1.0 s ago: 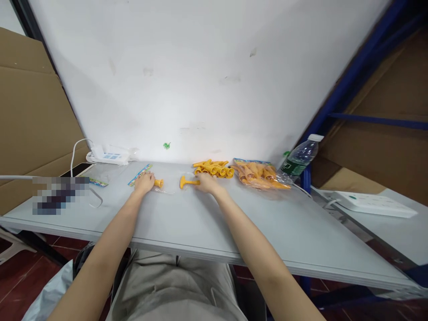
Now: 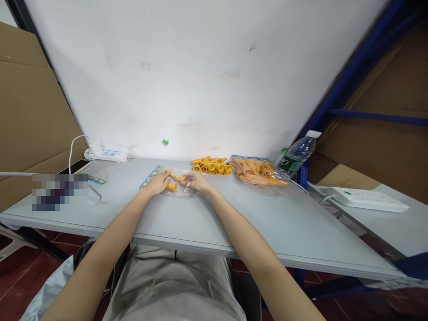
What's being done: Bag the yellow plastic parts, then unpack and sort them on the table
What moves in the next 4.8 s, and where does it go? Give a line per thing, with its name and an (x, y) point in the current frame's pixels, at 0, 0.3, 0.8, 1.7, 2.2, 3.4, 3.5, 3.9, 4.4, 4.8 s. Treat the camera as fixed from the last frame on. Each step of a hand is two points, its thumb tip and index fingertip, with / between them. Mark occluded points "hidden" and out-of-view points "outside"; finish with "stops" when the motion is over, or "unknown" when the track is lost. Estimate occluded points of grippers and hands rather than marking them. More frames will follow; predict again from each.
clear plastic bag with colorful header: (169, 183) (169, 182) (167, 182) (161, 180) (161, 179) (160, 180) (160, 180) (160, 180) (164, 182) (168, 184)
yellow plastic part: (179, 178) (176, 175) (171, 173) (166, 172) (166, 171) (165, 172) (165, 172) (165, 172) (169, 174) (172, 177)
left hand: (168, 177)/(171, 172) (169, 178)/(171, 174) (164, 176)/(166, 172) (160, 174)/(162, 171) (160, 174)/(161, 171) (159, 174)/(160, 171) (160, 174)/(160, 171) (160, 175)/(161, 171) (167, 178)/(166, 172) (169, 179)/(169, 174)
right hand: (181, 184)/(181, 179) (177, 179)/(179, 175) (176, 187)/(175, 184) (168, 185)/(164, 184) (210, 165)/(209, 163) (193, 178)/(191, 168) (195, 180)/(194, 176) (203, 179)/(201, 180) (198, 181)/(197, 184) (196, 180)/(196, 182)

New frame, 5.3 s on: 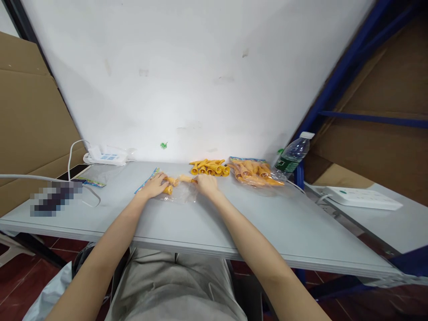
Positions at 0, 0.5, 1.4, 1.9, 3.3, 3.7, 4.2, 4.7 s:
yellow plastic part: (187, 179) (179, 176) (173, 173) hidden (172, 176) (171, 177) (170, 177) (168, 176)
left hand: (167, 182)/(169, 178) (160, 173)/(159, 168) (157, 173)/(157, 173) (158, 174)/(157, 172) (159, 175)/(158, 172) stops
right hand: (196, 182)/(196, 184) (188, 182)/(182, 178) (179, 177)/(177, 175) unknown

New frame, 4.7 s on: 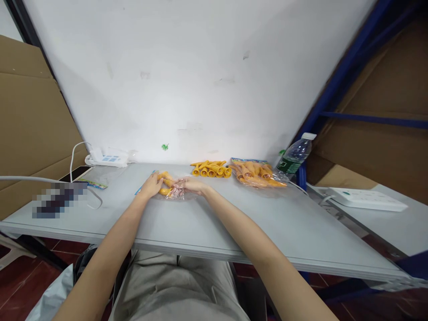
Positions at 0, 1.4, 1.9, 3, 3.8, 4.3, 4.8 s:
yellow plastic part: hidden (199, 169) (200, 158) (183, 181) (181, 184) (180, 185) (172, 184)
right hand: (173, 188)/(172, 188) (197, 175)/(191, 173) (196, 158)/(198, 155) (185, 186)/(181, 182) (175, 188)/(182, 185) (192, 180)/(194, 181) (184, 183)/(179, 184)

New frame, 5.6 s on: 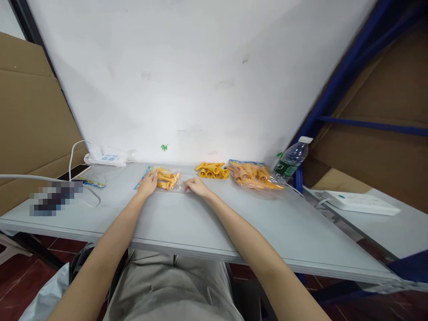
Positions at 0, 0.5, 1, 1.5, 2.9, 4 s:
yellow plastic part: hidden hidden (206, 174) (210, 167) (182, 179) (172, 180)
right hand: (184, 180)/(184, 190) (196, 176)/(193, 176) (201, 177)/(203, 173) (205, 168)/(208, 162) (189, 182)/(186, 181) (180, 185)/(177, 179)

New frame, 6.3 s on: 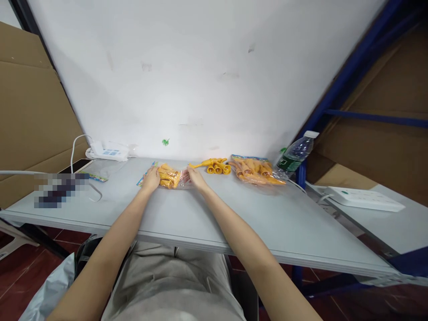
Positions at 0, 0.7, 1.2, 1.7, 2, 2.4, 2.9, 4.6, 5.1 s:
clear plastic bag with colorful header: (167, 177) (177, 184) (180, 187) (179, 188) (179, 189) (177, 193) (169, 193) hidden (260, 166)
right hand: (184, 168)/(183, 174) (201, 172)/(203, 168) (197, 172)/(199, 173) (193, 172)/(197, 172) (194, 173)/(195, 170) (194, 176)/(194, 176) (181, 174)/(185, 172) unknown

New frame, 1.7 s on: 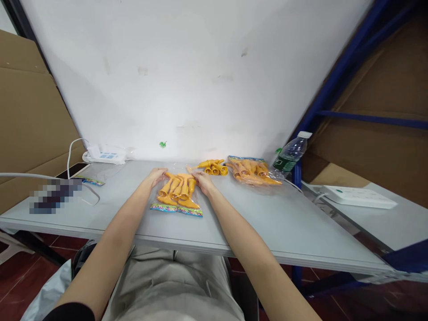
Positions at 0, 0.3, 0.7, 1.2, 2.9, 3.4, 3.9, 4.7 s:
clear plastic bag with colorful header: (177, 191) (177, 191) (175, 196) (167, 195) hidden (256, 167) stops
left hand: (169, 171)/(168, 171) (168, 172)/(166, 171) (162, 177)/(163, 173) (162, 170)/(166, 172) (143, 171)/(142, 168) (144, 172)/(144, 167) (149, 172)/(147, 168) (126, 176)/(121, 172)
right hand: (191, 174)/(194, 174) (192, 175)/(192, 172) (192, 178)/(192, 178) (178, 176)/(183, 174) unknown

